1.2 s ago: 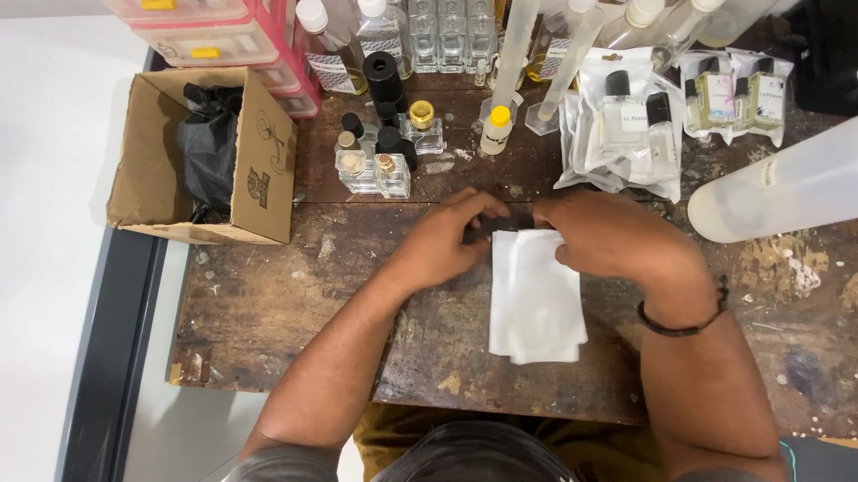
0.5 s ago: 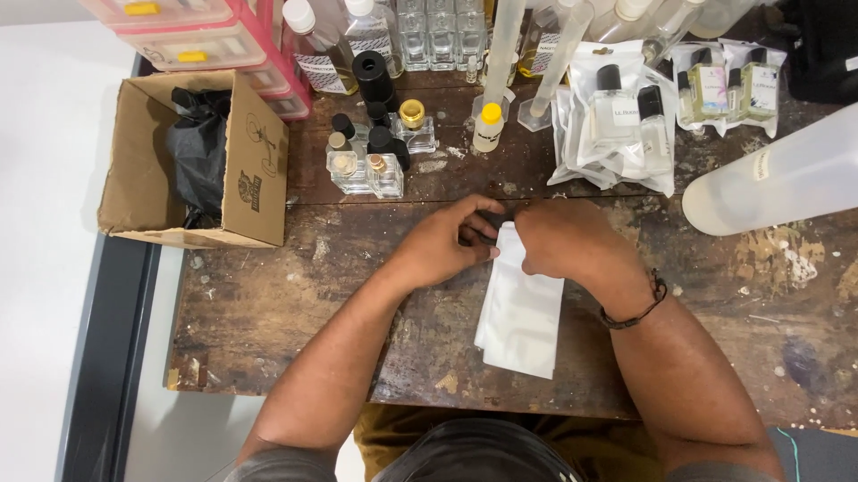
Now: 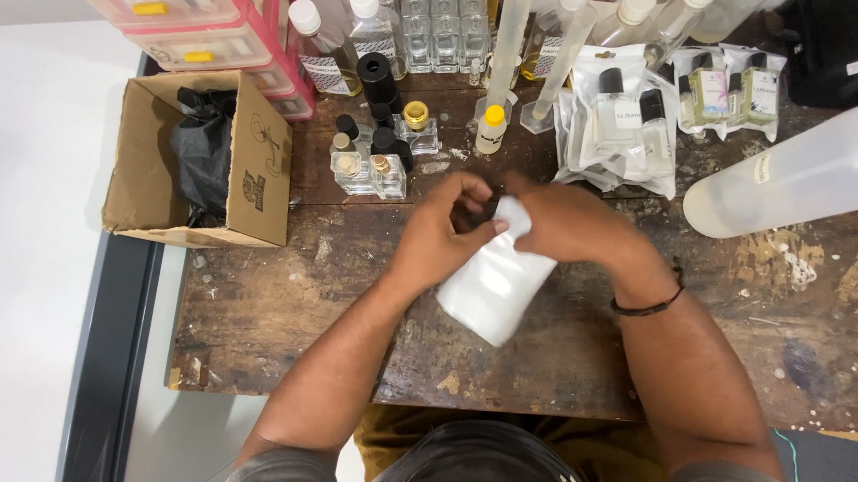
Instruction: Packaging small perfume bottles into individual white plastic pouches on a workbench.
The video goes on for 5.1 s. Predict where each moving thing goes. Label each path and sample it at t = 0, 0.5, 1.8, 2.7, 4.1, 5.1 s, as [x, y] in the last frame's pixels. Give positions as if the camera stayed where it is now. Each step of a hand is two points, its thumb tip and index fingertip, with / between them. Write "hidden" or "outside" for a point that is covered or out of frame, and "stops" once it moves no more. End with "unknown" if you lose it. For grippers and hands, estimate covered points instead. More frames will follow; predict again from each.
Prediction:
stack of white plastic pouches: [496, 277] [477, 215] [534, 289] [531, 308] stops
single white plastic pouch: hidden hidden hidden [525, 233] [507, 158] [479, 168]
left hand: [499, 233]/[487, 199] [481, 207]/[469, 176] [493, 247]/[511, 224] [515, 264]/[515, 233] [482, 192]/[417, 133] [467, 186]/[469, 184]
right hand: [513, 250]/[503, 195] [519, 172]/[514, 131] [558, 237]/[565, 243] [550, 204]/[548, 184] [572, 143]/[566, 138] [482, 197]/[490, 197]

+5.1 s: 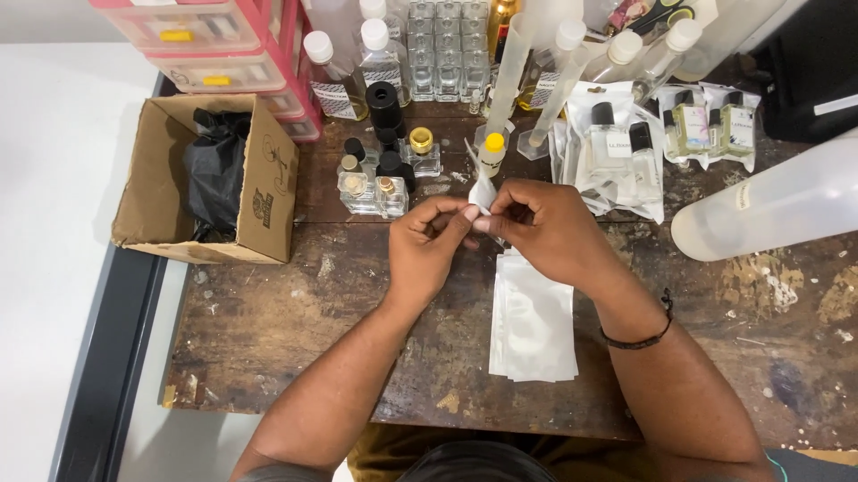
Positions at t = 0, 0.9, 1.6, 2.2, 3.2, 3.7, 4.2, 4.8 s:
single white plastic pouch: [483, 191] [472, 196] [477, 196] [474, 218] [490, 242] [503, 253] [485, 258] [459, 257]
left hand: [471, 208]/[472, 206] [448, 221]/[452, 231] [478, 242]/[465, 218] [491, 244]/[473, 182] [517, 277]/[502, 213] [535, 280]/[509, 218] [514, 295]/[493, 221] [496, 294]/[458, 218]
right hand: [485, 218]/[493, 219] [472, 223]/[474, 219] [499, 218]/[495, 208] [502, 206]/[499, 206] [506, 240]/[497, 236] [526, 237]/[508, 240] [532, 199]/[519, 186] [428, 174]/[399, 126]

